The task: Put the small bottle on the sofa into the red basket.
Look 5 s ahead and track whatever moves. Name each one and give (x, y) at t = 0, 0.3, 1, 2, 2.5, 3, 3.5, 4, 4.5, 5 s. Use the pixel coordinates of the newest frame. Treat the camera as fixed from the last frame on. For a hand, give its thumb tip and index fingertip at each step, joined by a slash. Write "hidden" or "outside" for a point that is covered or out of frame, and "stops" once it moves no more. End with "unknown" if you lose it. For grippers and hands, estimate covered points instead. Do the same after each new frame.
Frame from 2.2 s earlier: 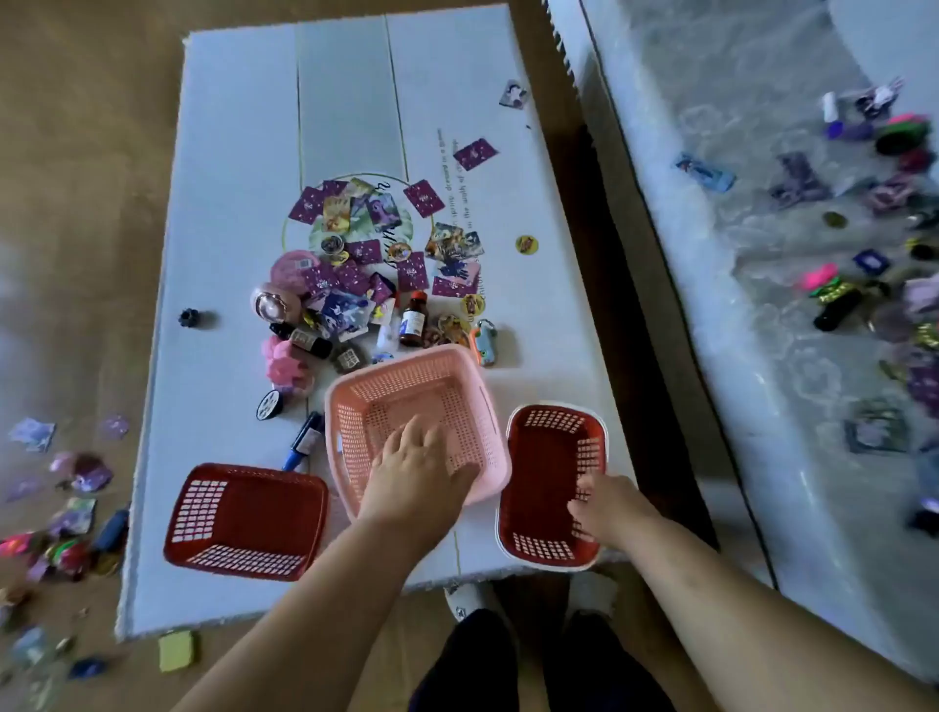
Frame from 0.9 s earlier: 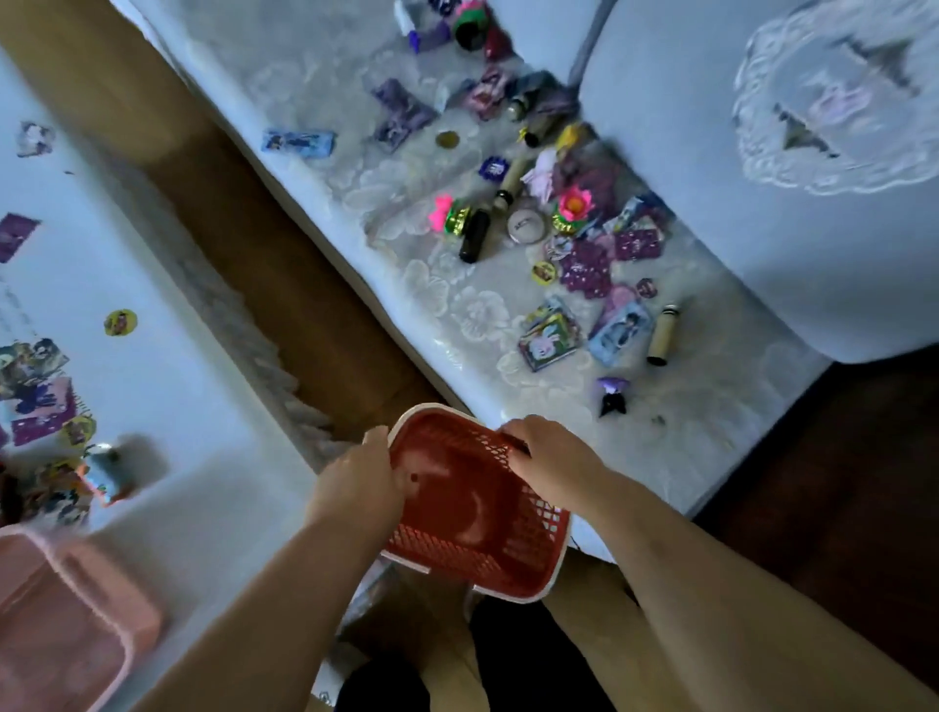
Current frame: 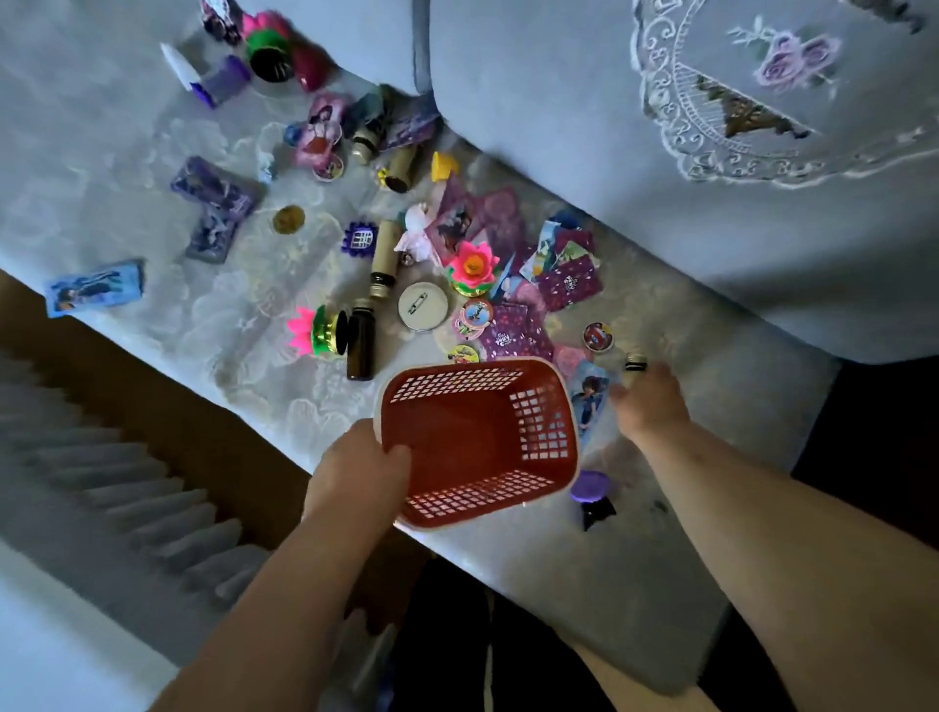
red basket with white rim: (477, 440) (461, 377) (257, 294) (141, 195) (150, 180) (148, 167) (151, 172) (126, 181) (147, 184) (129, 214)
tan bottle with gold cap: (632, 374) (616, 348) (255, 199) (115, 93) (113, 70) (113, 57) (124, 62) (94, 75) (120, 77) (110, 117)
tan bottle with gold cap: (384, 258) (384, 258) hidden (250, 212) (215, 156) (210, 146) (217, 148) (190, 156) (220, 158) (202, 191)
tan bottle with gold cap: (401, 166) (401, 166) (401, 166) (401, 166) (354, 156) (291, 142) (210, 143) (184, 152) (219, 145) (206, 183)
tan bottle with gold cap: (367, 139) (367, 139) (367, 139) (367, 139) (367, 139) (367, 139) (367, 139) (343, 140) (225, 203) (187, 221)
left hand: (394, 443)/(385, 437) (391, 389)/(380, 348) (160, 308)/(179, 309) (71, 197)/(75, 196) (78, 182)/(94, 195) (80, 164)/(84, 174) (80, 170)/(85, 183) (55, 191)/(49, 189) (78, 186)/(78, 201) (60, 218)/(73, 231)
right hand: (613, 385)/(642, 379) (600, 345)/(653, 317) (415, 228)/(429, 242) (255, 214)/(251, 182) (385, 172)/(405, 174) (269, 136)/(300, 147) (354, 140)/(368, 176) (353, 137)/(371, 159) (253, 182)/(269, 175) (351, 314)/(376, 319)

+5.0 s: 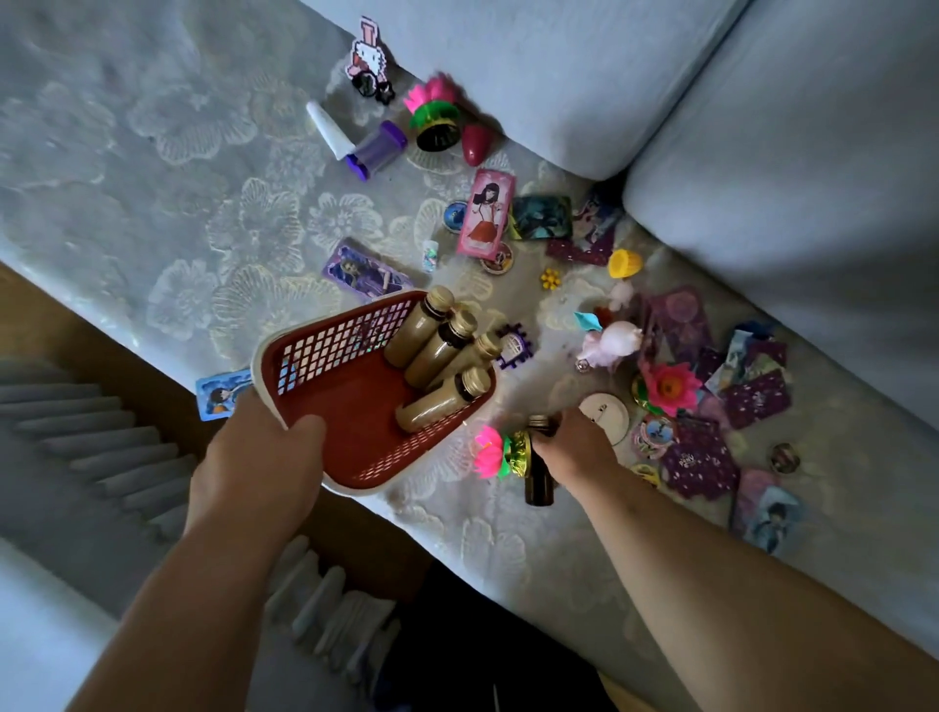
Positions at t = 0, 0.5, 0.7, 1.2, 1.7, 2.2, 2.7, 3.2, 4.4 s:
red basket with white rim: (376, 389) (359, 426) (310, 461) (80, 571) outside outside outside outside outside
tan bottle with gold cap: (418, 327) (393, 351) (345, 368) (43, 473) outside outside outside outside hidden
tan bottle with gold cap: (439, 348) (417, 377) (345, 399) (85, 482) outside outside outside outside hidden
tan bottle with gold cap: (469, 360) hidden hidden hidden hidden outside outside outside hidden
tan bottle with gold cap: (442, 399) (422, 435) (378, 468) (110, 589) outside outside outside outside outside
dark brown bottle with gold cap: (540, 461) (496, 361) (368, 404) (125, 519) outside outside outside outside outside
left hand: (328, 419)/(308, 402) (284, 448)/(260, 440) (213, 495)/(193, 475) outside outside outside outside outside outside
right hand: (529, 431)/(550, 431) (531, 327)/(547, 295) (381, 372)/(399, 326) (183, 436)/(185, 385) outside outside outside outside outside

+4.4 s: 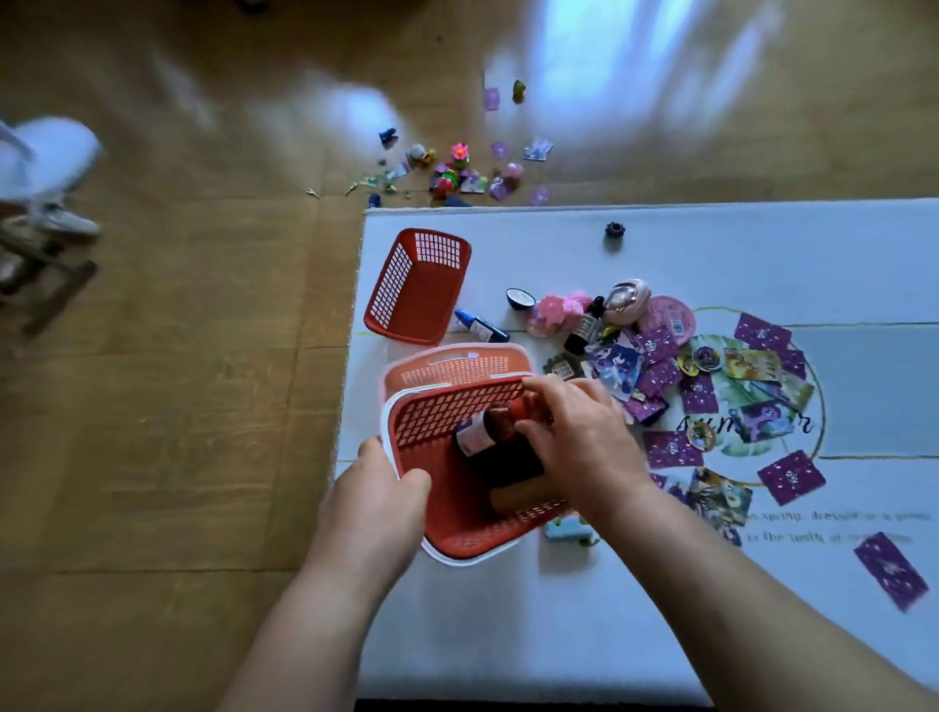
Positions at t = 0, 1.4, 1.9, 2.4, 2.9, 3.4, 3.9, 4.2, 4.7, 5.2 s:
red basket with white rim: (477, 467) (237, 324) (380, 292) (498, 247) (519, 244) (519, 210) (508, 195) (499, 184) (499, 182) (492, 179)
tan bottle with gold cap: hidden (296, 303) (443, 280) (576, 258) (591, 259) (586, 219) (574, 198) (562, 185) (561, 181) (554, 175)
tan bottle with gold cap: hidden (287, 333) (429, 305) (564, 278) (580, 277) (580, 235) (567, 216) (556, 202) (556, 198) (549, 192)
tan bottle with gold cap: hidden (278, 361) (416, 334) (553, 297) (568, 295) (564, 262) (560, 232) (550, 218) (551, 214) (545, 209)
tan bottle with gold cap: (525, 493) (229, 363) (367, 320) (510, 286) (530, 281) (530, 241) (524, 229) (514, 216) stops
dark brown bottle with gold cap: (506, 461) (245, 334) (388, 297) (527, 268) (545, 266) (544, 238) (544, 214) (535, 202) stops
brown bottle with red cap and white label: (491, 426) (264, 302) (408, 270) (536, 248) (555, 250) (553, 211) (539, 196) (529, 185) (529, 182) (521, 177)
white bottle with red nozzle: (596, 408) (596, 408) (596, 408) (596, 408) (592, 414) (562, 241) (516, 223) (508, 211) (509, 208) (505, 203)
black dropper bottle with label: (584, 326) (584, 326) (584, 326) hidden hidden hidden (596, 318) (603, 319) (494, 217) (491, 219)
left hand: (416, 477)/(411, 463) (166, 272)/(211, 278) (329, 225)/(340, 230) (471, 212)/(471, 213) (488, 212)/(494, 211) (496, 179)/(506, 176) (482, 168)/(491, 167) (474, 159)/(485, 156) (474, 156)/(481, 156) (463, 155)/(472, 152)
right hand: (520, 422)/(524, 379) (336, 359)/(346, 366) (497, 366)/(491, 380) (599, 408)/(614, 420) (589, 423)/(601, 436) (582, 243)/(587, 236) (588, 325)/(607, 324) (578, 308)/(605, 322) (498, 196)/(517, 207) (481, 314)/(484, 315)

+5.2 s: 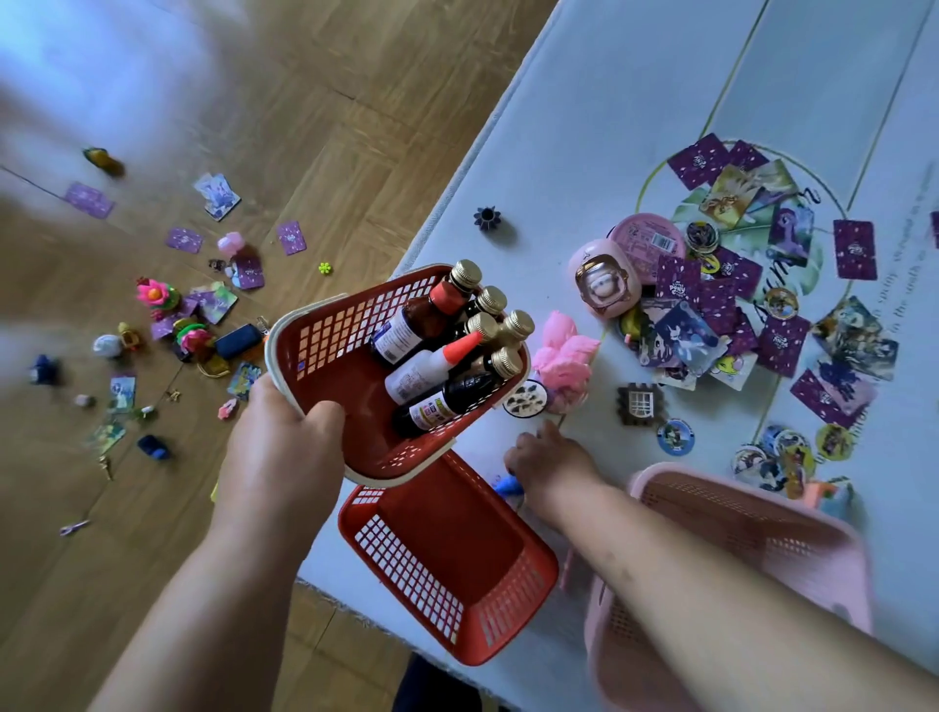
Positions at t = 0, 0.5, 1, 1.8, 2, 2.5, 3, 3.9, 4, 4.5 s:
red basket with white rim: (396, 374) (426, 409) (338, 544) outside outside outside outside (49, 284) stops
tan bottle with gold cap: (461, 279) (491, 301) (420, 389) outside outside outside outside (81, 257) (89, 249) (79, 253)
tan bottle with gold cap: (484, 305) (521, 331) hidden hidden hidden hidden outside (87, 271) stops
tan bottle with gold cap: (511, 330) hidden hidden hidden hidden hidden hidden (95, 283) stops
tan bottle with gold cap: (491, 370) (536, 405) (281, 513) outside outside outside outside (78, 300) (89, 292) (81, 292)
dark brown bottle with gold cap: (474, 330) (511, 360) (454, 464) outside outside outside outside (74, 281) (84, 273) (69, 277)
brown bottle with red cap and white label: (415, 323) (436, 350) (356, 464) outside outside outside outside (52, 271) (63, 265) (52, 266)
white bottle with red nozzle: (431, 368) (455, 407) (408, 515) outside outside outside outside (59, 287) (70, 281) (56, 289)
black dropper bottle with label: (443, 404) (470, 456) (378, 639) outside outside outside outside (48, 307) (62, 301) (52, 301)
dark bottle with long blue cap and label: (516, 482) (636, 366) (329, 609) outside outside outside outside (18, 294) (32, 289) (28, 293)
left hand: (327, 403)/(323, 379) (352, 455)/(334, 429) (194, 677)/(208, 602) outside outside outside outside outside outside outside
right hand: (523, 466)/(516, 456) (663, 352)/(695, 328) (398, 500)/(425, 444) outside outside outside outside (66, 273)/(100, 278) (73, 269)/(104, 270) (68, 289)/(98, 286)

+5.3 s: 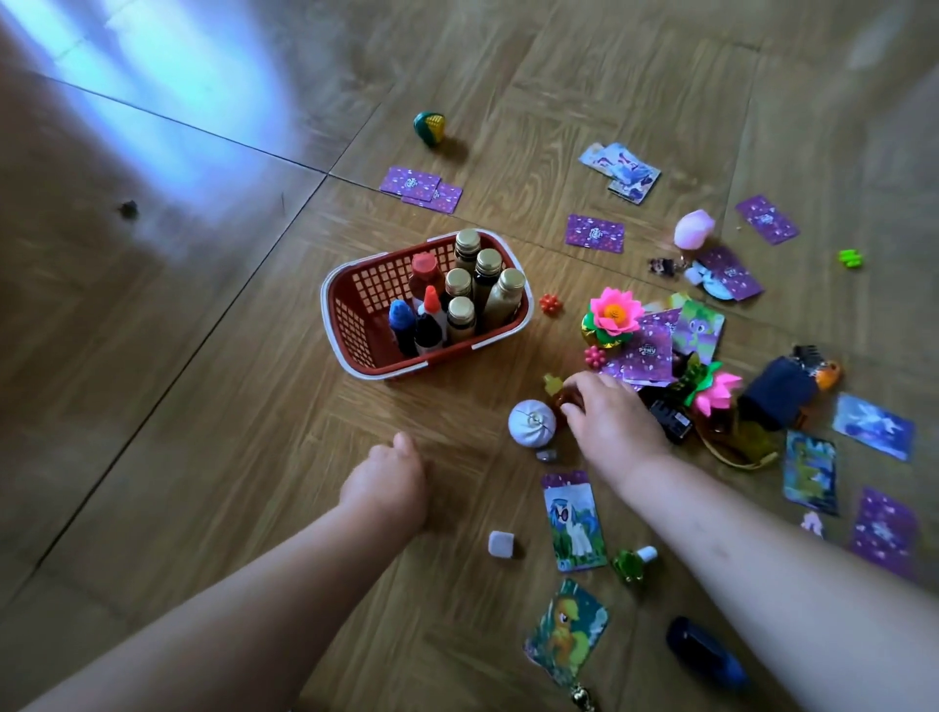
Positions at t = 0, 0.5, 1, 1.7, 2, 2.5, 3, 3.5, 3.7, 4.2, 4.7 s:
small dark bottle with blue cap: (382, 370) (366, 281) (374, 320) stops
small amber bottle with yellow cap: (562, 392) (559, 352) (483, 352) (384, 352) stops
small amber bottle with yellow cap: (716, 424) (716, 424) (716, 424) (716, 424) (716, 424) (731, 434) (687, 364) (363, 305) (352, 327) (396, 297) (391, 296)
pink toy lotus with green and gold base: (707, 386) (707, 386) (707, 386) (707, 386) (707, 386) (685, 369) stops
left hand: (411, 477)/(398, 447) (391, 297)/(375, 267) (374, 306)/(372, 297) (571, 334)/(587, 323) (634, 412)/(650, 383) (685, 398)/(696, 350) (721, 374)/(696, 344) (391, 299)/(363, 292) (376, 326)/(351, 317) (387, 268)/(382, 269) (464, 316)/(471, 302)
right hand: (564, 401)/(567, 382) (529, 365)/(547, 334) (400, 341)/(388, 331) (678, 371)/(676, 354) (788, 406)/(793, 372) (720, 443)/(726, 406) (713, 405)/(727, 356) (618, 413)/(606, 396) (604, 405)/(593, 393) (613, 411)/(602, 402) (642, 418)/(630, 408)

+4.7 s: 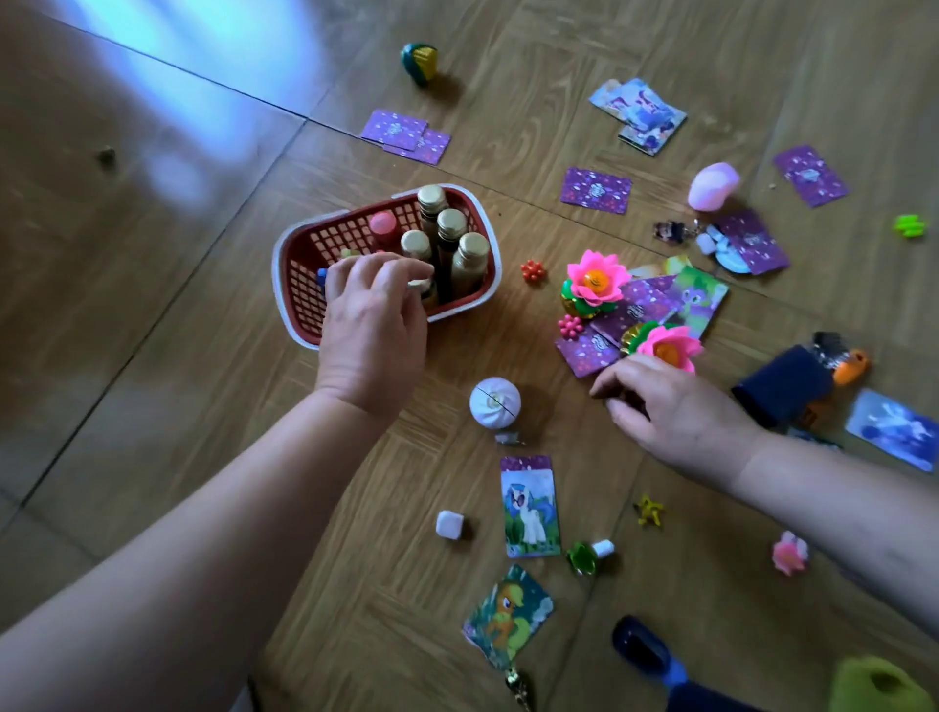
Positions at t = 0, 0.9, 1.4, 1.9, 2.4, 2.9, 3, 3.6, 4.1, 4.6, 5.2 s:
red basket with white rim: (386, 267) (386, 267) (386, 267) (393, 272) (392, 279) (405, 276) (405, 277) (411, 275) (411, 281) (445, 245) outside
tan bottle with gold cap: (430, 206) (430, 206) (430, 206) (430, 206) (430, 206) (430, 206) (430, 206) (430, 206) (429, 214) (482, 150) outside
tan bottle with gold cap: (450, 232) (450, 232) (450, 232) (450, 232) (450, 232) (450, 232) (450, 232) (450, 232) (448, 231) (515, 173) outside
tan bottle with gold cap: (469, 261) (469, 261) (469, 261) (469, 261) (469, 261) (469, 261) (469, 261) (469, 261) (466, 262) (540, 211) outside
tan bottle with gold cap: (421, 285) (421, 285) (421, 285) (421, 285) (421, 285) (421, 285) (421, 285) (421, 285) (417, 285) (477, 238) outside
dark brown bottle with gold cap: (415, 247) (415, 247) (415, 247) (415, 247) (415, 247) (415, 247) (415, 247) (415, 247) (415, 251) (473, 193) outside
brown bottle with red cap and white label: (384, 230) (384, 230) (384, 230) (384, 230) (384, 230) (384, 230) (384, 230) (384, 230) (383, 244) (424, 188) outside
white bottle with red nozzle: (386, 269) (386, 269) (386, 269) (386, 269) (386, 269) hidden hidden hidden (395, 272) (440, 221) outside
black dropper bottle with label: hidden hidden hidden (389, 305) (389, 305) hidden hidden hidden (392, 305) (439, 269) outside
dark bottle with long blue cap and label: (359, 287) (359, 287) (359, 287) (359, 287) (359, 287) hidden hidden hidden (372, 292) (405, 250) outside
small dark bottle with blue cap: (328, 282) (328, 282) (328, 282) (328, 282) (328, 282) (328, 282) (328, 282) (328, 282) (326, 278) (349, 239) outside
small dark bottle with blue cap: (647, 650) (647, 650) (614, 619) (431, 319) (362, 202) (301, 266) (301, 263) (328, 301) (342, 308) (368, 275) outside
small amber bottle with yellow cap: (339, 320) (339, 320) (339, 320) (339, 320) (339, 320) (339, 320) (339, 320) (346, 323) (352, 325) (388, 297) outside
small amber bottle with yellow cap: (349, 257) (349, 257) (349, 257) (349, 257) (349, 257) (349, 257) (349, 257) (349, 257) (351, 264) (383, 222) outside
left hand: (406, 288)/(418, 271) (640, 555)/(647, 527) (576, 495)/(596, 473) (315, 265)/(332, 237) (297, 220)/(314, 211) (285, 222)/(300, 210) (286, 228)/(300, 219) (294, 236)/(304, 221) (310, 299)/(324, 305) (335, 265)/(350, 273) outside
right hand: (609, 409)/(597, 397) (701, 659)/(701, 613) (619, 635)/(638, 603) (417, 330)/(422, 285) (347, 192)/(357, 165) (279, 260)/(289, 241) (276, 262)/(284, 245) (318, 284)/(323, 290) (418, 301)/(425, 306) (480, 266)/(477, 282) unknown

